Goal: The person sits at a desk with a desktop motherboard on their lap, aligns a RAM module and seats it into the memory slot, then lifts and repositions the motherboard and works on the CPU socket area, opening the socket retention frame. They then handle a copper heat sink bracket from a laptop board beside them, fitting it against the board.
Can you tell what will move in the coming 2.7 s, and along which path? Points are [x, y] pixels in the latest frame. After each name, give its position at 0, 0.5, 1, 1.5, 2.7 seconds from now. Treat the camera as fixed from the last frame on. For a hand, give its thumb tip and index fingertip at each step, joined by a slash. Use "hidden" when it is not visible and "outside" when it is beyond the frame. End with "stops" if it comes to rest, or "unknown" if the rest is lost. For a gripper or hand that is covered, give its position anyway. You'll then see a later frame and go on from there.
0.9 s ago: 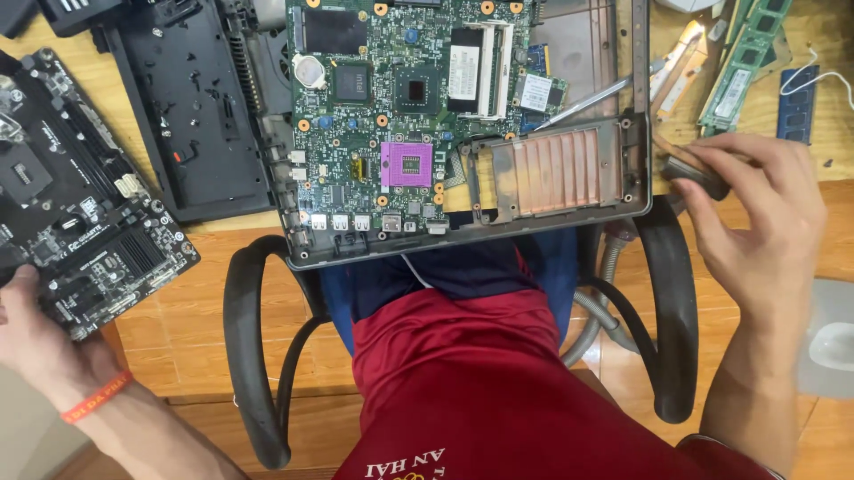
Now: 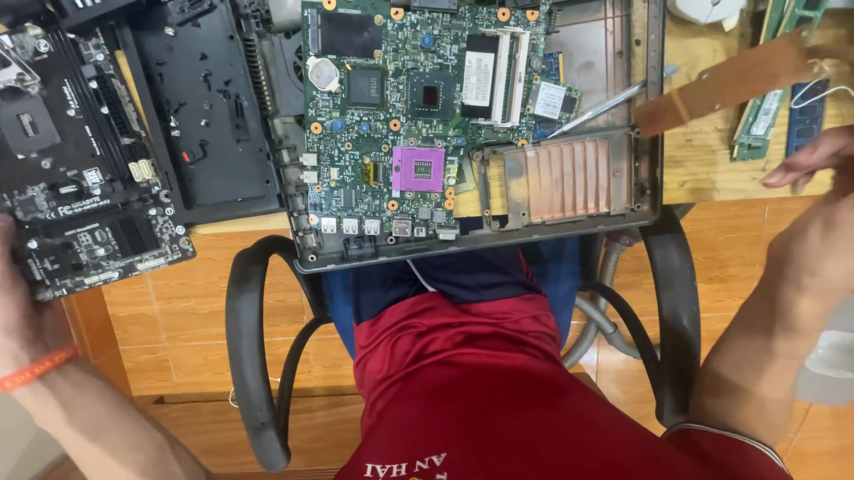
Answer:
black desktop motherboard: [73, 167] [82, 154] [77, 148] stops
copper heat sink with heat pipe: [774, 67] [662, 113] [614, 119] [495, 168] [456, 214]
left hand: [3, 227]/[32, 207] [22, 194]/[43, 205] unknown
right hand: outside/[794, 186] [832, 157]/[756, 150] [706, 194]/[697, 138] [567, 235]/[566, 190] [511, 268]/[517, 232]

